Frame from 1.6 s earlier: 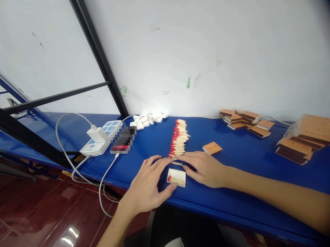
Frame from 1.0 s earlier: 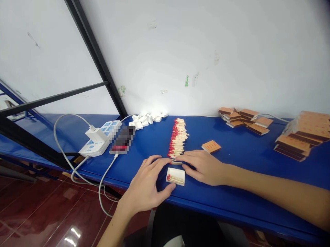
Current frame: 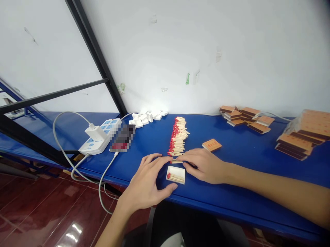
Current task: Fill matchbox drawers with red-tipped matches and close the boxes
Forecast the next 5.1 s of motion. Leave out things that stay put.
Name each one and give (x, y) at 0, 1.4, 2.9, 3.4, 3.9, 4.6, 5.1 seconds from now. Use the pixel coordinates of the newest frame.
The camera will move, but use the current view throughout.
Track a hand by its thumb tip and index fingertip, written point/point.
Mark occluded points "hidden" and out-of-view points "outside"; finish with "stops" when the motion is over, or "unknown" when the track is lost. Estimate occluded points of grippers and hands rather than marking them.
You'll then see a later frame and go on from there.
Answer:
left hand: (173, 184)/(173, 161) (171, 178)/(173, 168) (171, 176)/(171, 167) (171, 176)/(171, 169) (172, 179)/(172, 171) (171, 177)/(172, 166) (172, 176)/(174, 166)
right hand: (184, 164)/(176, 161) (185, 161)/(177, 157) (183, 163)/(174, 156) stops

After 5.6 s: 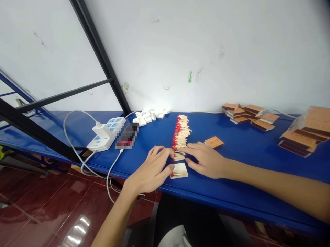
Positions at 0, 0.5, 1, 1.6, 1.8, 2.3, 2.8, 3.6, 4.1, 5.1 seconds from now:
small bunch of red-tipped matches: (179, 156) (179, 158) (177, 159) (177, 158) (177, 156) (179, 154) (179, 155) (180, 155) (179, 153) (178, 171)
left hand: (172, 164)/(175, 163) (180, 170)/(179, 166) (178, 183)/(179, 164) (176, 155)/(177, 158) (176, 156)/(171, 157) (177, 156)/(171, 158) (176, 157)/(173, 158) (176, 157)/(175, 157) (176, 156)/(175, 156) (180, 180)/(176, 172)
right hand: (186, 158)/(177, 153) (185, 159)/(179, 157) (183, 160)/(187, 163) (183, 158)/(189, 162) (183, 156)/(188, 161) (183, 155)/(187, 158) (184, 157)/(187, 159) (184, 158)/(185, 159) (183, 158)/(184, 158) (185, 173)/(189, 176)

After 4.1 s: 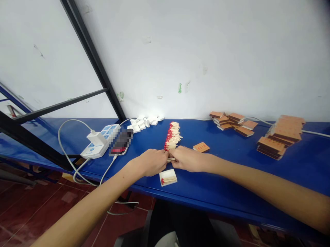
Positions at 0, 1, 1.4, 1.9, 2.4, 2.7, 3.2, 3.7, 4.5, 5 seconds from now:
small bunch of red-tipped matches: (170, 159) (168, 177) (169, 177) (170, 176) hidden hidden hidden hidden hidden hidden
left hand: (167, 162)/(166, 162) (168, 185)/(166, 177) (167, 184)/(168, 176) (166, 184)/(165, 177) (163, 173)/(163, 171) (159, 168)/(159, 173) (159, 166)/(164, 166) (156, 169)/(167, 165) (164, 183)/(169, 171) (159, 167)/(163, 161)
right hand: (173, 164)/(174, 164) (174, 178)/(177, 181) (175, 173)/(177, 181) (177, 157)/(180, 160) (176, 156)/(178, 161) (176, 159)/(178, 162) (173, 164)/(175, 167) (173, 164)/(172, 168) (176, 160)/(171, 160) (175, 162)/(171, 165)

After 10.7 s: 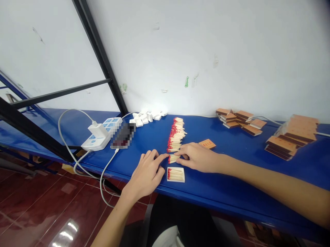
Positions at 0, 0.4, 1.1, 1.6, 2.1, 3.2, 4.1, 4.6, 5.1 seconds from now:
small bunch of red-tipped matches: (174, 158) (173, 157) (174, 157) (176, 162) (173, 173) (177, 172) hidden hidden hidden
left hand: (161, 165)/(170, 156) (167, 158)/(171, 156) (170, 157)/(169, 157) (174, 165)/(169, 166) (170, 175)/(170, 173) (160, 157)/(167, 153) (154, 156)/(163, 152) (163, 159)/(168, 150) (162, 159)/(168, 150)
right hand: (177, 160)/(176, 162) (177, 157)/(176, 160) (180, 157)/(182, 159) (181, 164)/(186, 166) (184, 180)/(189, 185) (180, 154)/(175, 154) stops

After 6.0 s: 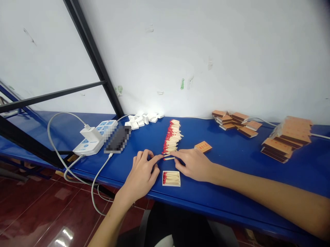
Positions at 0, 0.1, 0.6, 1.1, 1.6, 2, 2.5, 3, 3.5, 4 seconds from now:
left hand: (157, 164)/(164, 157) (156, 164)/(164, 157) (155, 164)/(165, 157) (155, 165)/(165, 158) (155, 165)/(165, 160) (155, 165)/(166, 159) (162, 165)/(168, 157) (160, 164)/(167, 154) (161, 164)/(166, 157) (167, 163)/(166, 161)
right hand: (176, 159)/(170, 157) (175, 159)/(170, 157) (175, 160)/(168, 159) (176, 160)/(169, 159) (176, 159)/(172, 160) (175, 161)/(171, 162) (175, 160)/(171, 162) (175, 161)/(171, 163) (174, 162)/(171, 164) (175, 163)/(172, 165)

